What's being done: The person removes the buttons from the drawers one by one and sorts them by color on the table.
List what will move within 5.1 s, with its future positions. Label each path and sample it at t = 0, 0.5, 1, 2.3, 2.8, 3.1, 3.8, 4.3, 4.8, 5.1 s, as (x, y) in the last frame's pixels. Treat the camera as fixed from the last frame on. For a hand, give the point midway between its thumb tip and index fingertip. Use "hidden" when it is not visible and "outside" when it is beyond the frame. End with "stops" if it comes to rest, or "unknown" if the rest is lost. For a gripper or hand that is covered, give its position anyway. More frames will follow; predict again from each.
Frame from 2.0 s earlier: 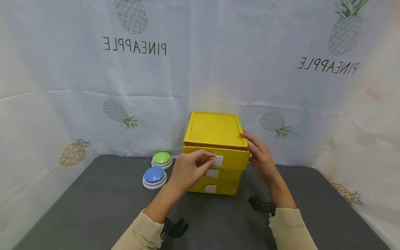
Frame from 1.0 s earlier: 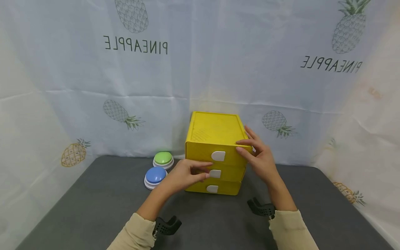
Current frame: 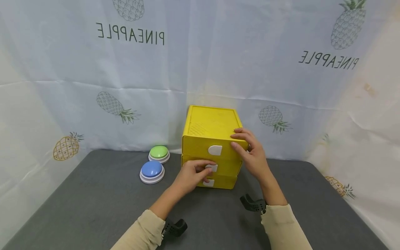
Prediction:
yellow drawer with white handle: (213, 168) (213, 168) (213, 167) (213, 180) (212, 187) (212, 191) (211, 206) stops
blue button with white base: hidden hidden hidden (224, 167) (225, 173) (225, 178) (226, 190) (227, 194) stops
pink button with white base: hidden hidden hidden (198, 165) (199, 170) (200, 173) (199, 185) (204, 196) stops
left hand: (215, 170) (215, 170) (210, 169) (212, 183) (210, 192) (210, 196) (208, 214) (209, 214) (222, 188) (230, 189)

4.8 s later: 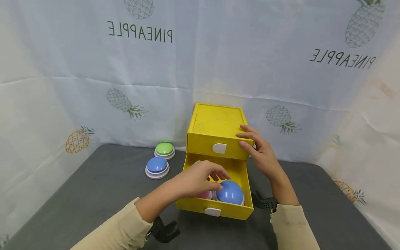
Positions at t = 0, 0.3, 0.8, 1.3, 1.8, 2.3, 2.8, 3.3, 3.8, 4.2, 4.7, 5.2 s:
blue button with white base: (230, 193) (230, 193) (231, 194) (232, 192) (232, 190) (217, 169) (174, 146) (143, 140) (135, 152) (131, 159) (132, 163) (136, 165)
left hand: (226, 186) (233, 188) (232, 191) (236, 192) (237, 193) (218, 166) (170, 144) (138, 136) (130, 146) (126, 154) (125, 159) (128, 162)

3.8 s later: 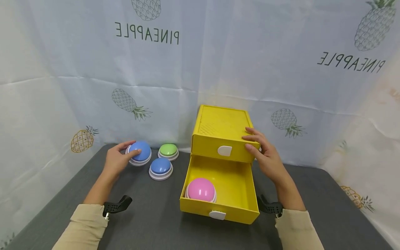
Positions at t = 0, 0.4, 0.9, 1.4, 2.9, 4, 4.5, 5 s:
blue button with white base: (139, 153) (135, 160) (136, 163) (139, 165) stops
pink button with white base: (201, 190) (201, 190) (201, 190) (201, 190) (201, 190) (208, 192) (209, 190) (206, 176)
left hand: (134, 146) (130, 155) (128, 159) (132, 162) (217, 179) (207, 192) (208, 194) (200, 177)

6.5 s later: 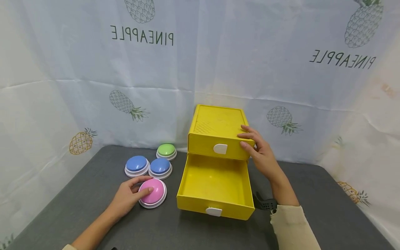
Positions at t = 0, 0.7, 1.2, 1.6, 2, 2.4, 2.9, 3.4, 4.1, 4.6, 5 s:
yellow drawer with white handle: (215, 208) (215, 208) (215, 208) (215, 208) (215, 208) (215, 208) (216, 209) (216, 204) (218, 185) (218, 170) (217, 166)
left hand: (151, 186) (155, 193) (155, 189) (159, 183) (177, 200) (191, 216) (212, 218) (212, 210) (215, 189) (215, 173) (214, 169)

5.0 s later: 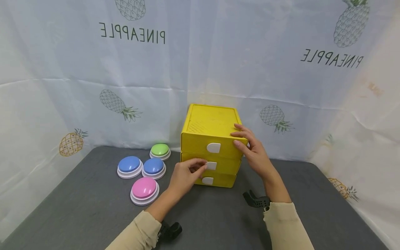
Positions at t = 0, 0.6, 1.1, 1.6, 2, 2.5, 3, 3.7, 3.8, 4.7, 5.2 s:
yellow drawer with white handle: (209, 180) (209, 180) (209, 180) (208, 186) (208, 195) (207, 208) (206, 217) stops
pink button with white base: hidden hidden hidden (220, 177) (220, 183) (220, 194) (220, 202) (221, 202) (221, 202) (222, 201) (223, 199)
left hand: (208, 168) (207, 180) (205, 182) (206, 187) (205, 199) (203, 213) (203, 222) (222, 196) (225, 196) (225, 202) (228, 201)

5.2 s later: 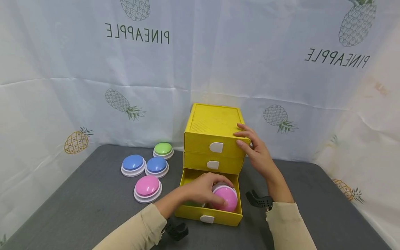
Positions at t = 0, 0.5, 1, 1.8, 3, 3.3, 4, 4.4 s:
pink button with white base: (225, 198) (208, 188) (169, 178) (121, 178) (121, 186) stops
left hand: (230, 200) (213, 187) (170, 175) (119, 170) (114, 181) (118, 176) (191, 187) (204, 196)

